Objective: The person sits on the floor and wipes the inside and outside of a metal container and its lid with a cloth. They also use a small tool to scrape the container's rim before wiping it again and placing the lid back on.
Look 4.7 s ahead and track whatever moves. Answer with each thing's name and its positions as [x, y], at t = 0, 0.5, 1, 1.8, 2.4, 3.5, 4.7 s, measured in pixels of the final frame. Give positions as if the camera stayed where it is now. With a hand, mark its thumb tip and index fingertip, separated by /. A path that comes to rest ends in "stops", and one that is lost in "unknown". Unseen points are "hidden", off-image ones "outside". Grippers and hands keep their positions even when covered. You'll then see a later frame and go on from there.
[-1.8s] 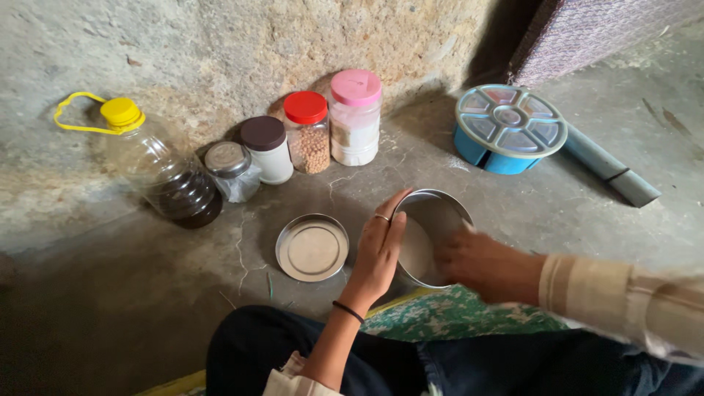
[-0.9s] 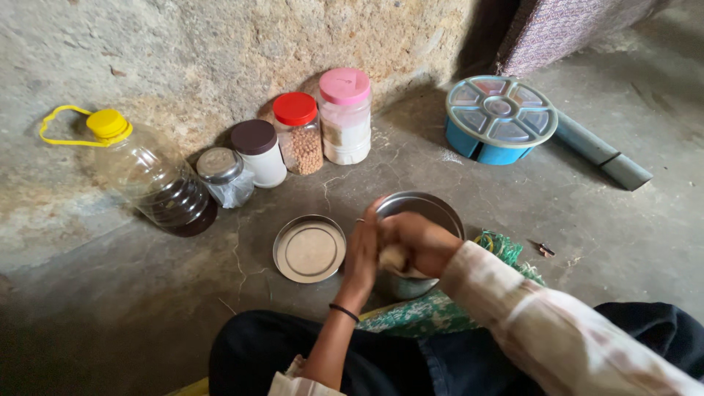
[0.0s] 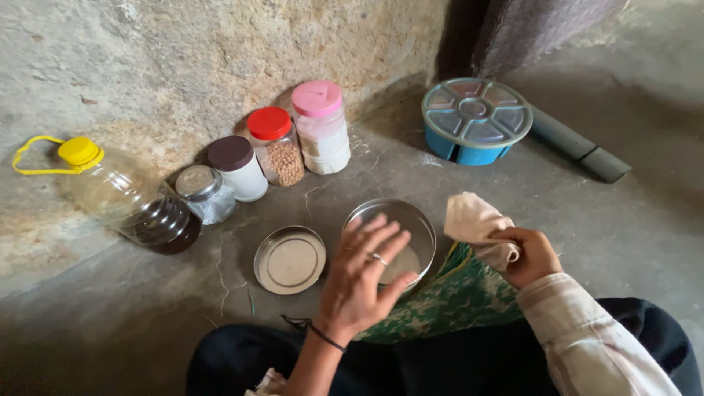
steel canister: [392, 246] [382, 231] [375, 235] [370, 238] [371, 239] [369, 237] [383, 239]
beige cloth: [477, 227] [450, 222] [411, 220] [413, 310] [406, 306] [417, 233] [414, 216]
left hand: [413, 272]/[404, 234] [397, 236]/[388, 243] [354, 215]/[353, 223] [340, 217]/[339, 231] [339, 217]/[337, 236] [335, 216]/[335, 234] [371, 234]/[369, 221]
right hand: [501, 230]/[488, 228] [458, 231]/[460, 205] [419, 245]/[417, 219] [416, 272]/[401, 280] [409, 270]/[392, 265] [434, 255]/[422, 227] [405, 252]/[416, 212]

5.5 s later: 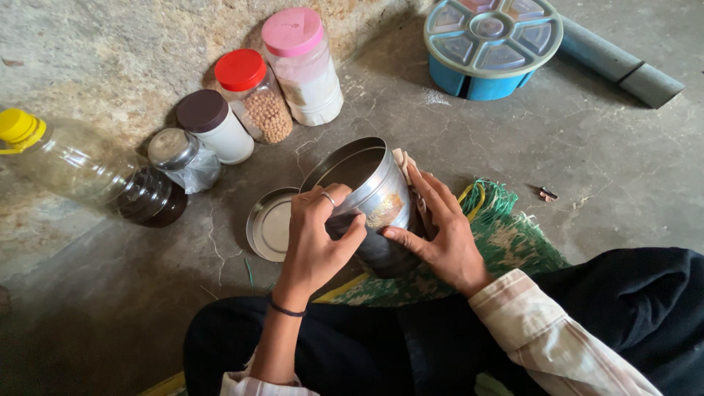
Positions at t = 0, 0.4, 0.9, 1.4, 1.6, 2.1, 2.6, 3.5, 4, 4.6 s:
steel canister: [368, 207] [368, 206] [368, 206] [374, 204] [360, 203] [365, 202] [377, 184] [356, 203] [366, 187] [356, 197]
beige cloth: [408, 176] [407, 175] [407, 176] [409, 171] [394, 164] [413, 174] [426, 159] [401, 175] [420, 164] [402, 165]
left hand: [361, 218]/[351, 198] [366, 216]/[352, 201] [368, 211]/[352, 189] [346, 200]/[337, 174] [360, 198]/[348, 189] [363, 195]/[344, 206] [393, 220]/[375, 209] [365, 210]/[337, 201] [380, 214]/[357, 203] [354, 195]/[335, 191]
right hand: [385, 238]/[412, 164] [384, 238]/[411, 162] [386, 234]/[412, 164] [387, 225]/[412, 161] [388, 227]/[390, 183] [421, 200]/[416, 177] [435, 186]/[434, 160] [413, 213]/[408, 187] [430, 201]/[424, 165] [408, 210]/[408, 170]

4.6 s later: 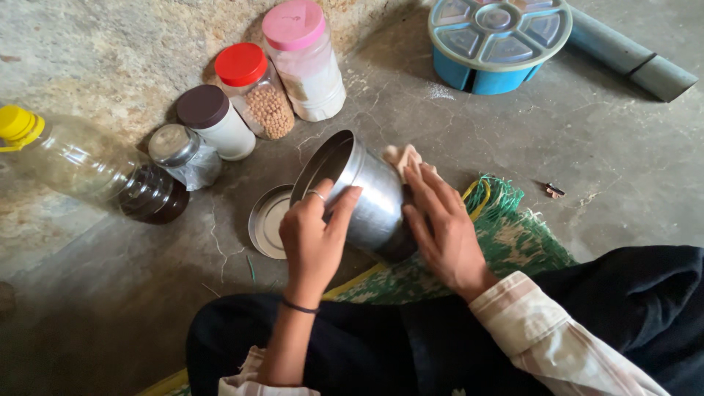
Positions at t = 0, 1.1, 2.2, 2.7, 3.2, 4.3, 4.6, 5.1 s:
steel canister: [359, 195] [359, 199] [362, 198] [365, 199] [366, 198] [375, 192] [368, 180] [373, 187]
beige cloth: [405, 162] [399, 181] [411, 209] [414, 207] [415, 197] [426, 169] [425, 155] [427, 165]
left hand: [356, 192]/[336, 189] [360, 209]/[345, 195] [360, 194]/[347, 179] [372, 192]/[354, 178] [314, 175]/[331, 167] [360, 200]/[352, 184] [391, 203]/[388, 181] [361, 198]/[353, 202]
right hand: [411, 208]/[411, 167] [395, 224]/[391, 190] [396, 221]/[399, 184] [397, 219]/[404, 183] [405, 209]/[405, 171] [426, 193]/[421, 162] [414, 216]/[409, 175] [426, 201]/[429, 170]

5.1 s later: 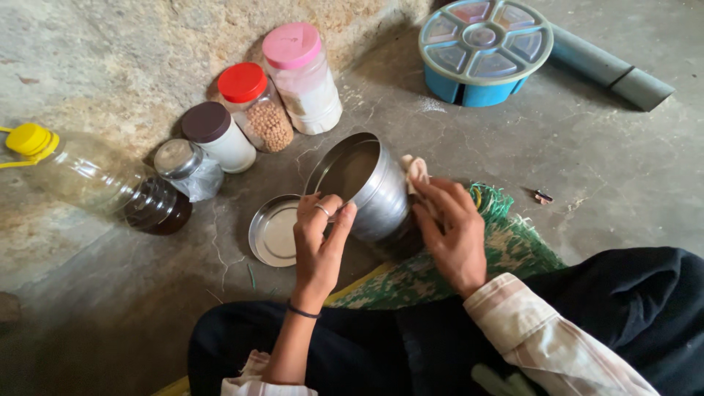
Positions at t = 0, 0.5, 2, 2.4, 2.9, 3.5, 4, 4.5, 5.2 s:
round steel lid: [275, 231] [275, 231] [275, 231] [280, 230] [295, 220] [262, 175] [256, 161] [238, 153] [232, 159]
beige cloth: [416, 174] [410, 180] [439, 199] [435, 226] [436, 226] [451, 186] [398, 139] [307, 142] [354, 135]
left hand: [353, 207]/[345, 211] [350, 196]/[344, 185] [339, 247]/[298, 182] [314, 242]/[317, 234] [262, 223]/[266, 219] [301, 215]/[305, 204] [309, 219]/[308, 204] [304, 219]/[300, 197] [296, 220]/[294, 201]
right hand: [415, 208]/[417, 179] [402, 206]/[408, 176] [422, 222]/[437, 175] [430, 229]/[436, 192] [433, 223]/[435, 190] [474, 202]/[459, 172] [408, 136]/[407, 85] [326, 183]/[308, 151] [354, 132]/[354, 108]

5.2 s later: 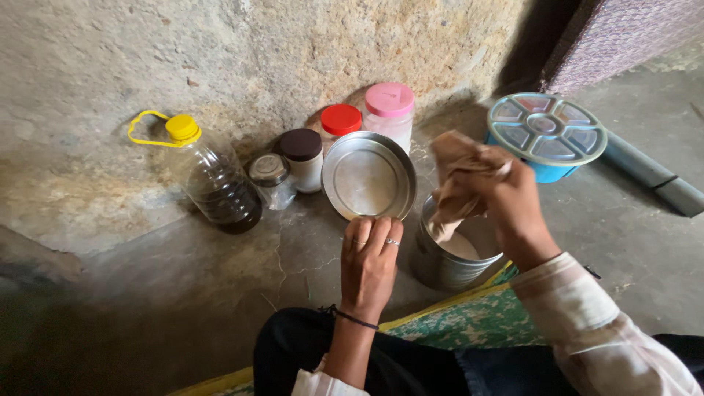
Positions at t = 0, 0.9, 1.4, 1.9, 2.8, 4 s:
round steel lid: [368, 177] [363, 245] [353, 241] [356, 240] [359, 239] [367, 252]
beige cloth: [460, 179] [394, 187] [400, 233] [406, 232] [371, 226] [404, 251]
left hand: [392, 239]/[398, 222] [347, 222]/[344, 200] [340, 214]/[340, 194] [344, 219]/[347, 192] [344, 220]/[347, 193] [350, 217]/[350, 213]
right hand: [463, 177]/[462, 159] [398, 199]/[395, 172] [372, 255]/[366, 211] [369, 247]/[356, 199] [370, 244]/[365, 200] [401, 228]/[402, 214]

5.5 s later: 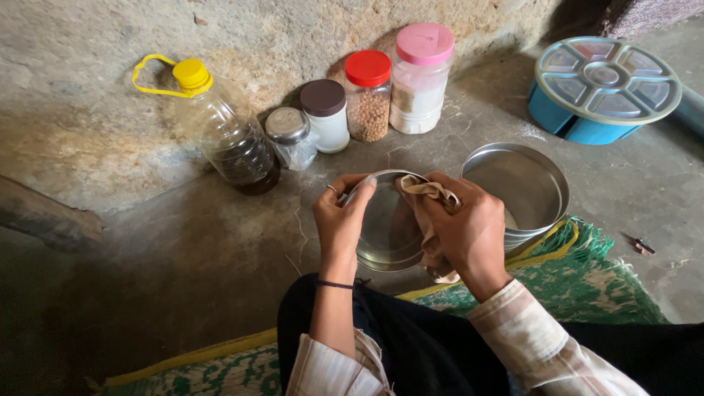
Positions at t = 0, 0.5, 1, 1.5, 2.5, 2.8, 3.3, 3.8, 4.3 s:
round steel lid: [389, 220] [402, 202] [378, 200] [379, 221] [336, 193] [354, 191] [406, 196] [514, 177] [514, 187]
beige cloth: [429, 220] [441, 215] [472, 223] [388, 160] [384, 267] [391, 265] stops
left hand: [370, 182]/[371, 178] [372, 180]/[378, 170] [350, 177]/[351, 166] [376, 187]/[371, 174] [294, 178]/[298, 173] [307, 175]/[309, 169] [346, 172]/[370, 153] [449, 200]/[438, 165] [499, 250]/[451, 160]
right hand: [427, 195]/[430, 172] [391, 208]/[394, 162] [418, 233]/[404, 216] [392, 201]/[373, 157] [397, 242]/[406, 203] [407, 247]/[409, 197] [440, 253]/[442, 217] [581, 179]/[590, 157] [559, 189]/[566, 158]

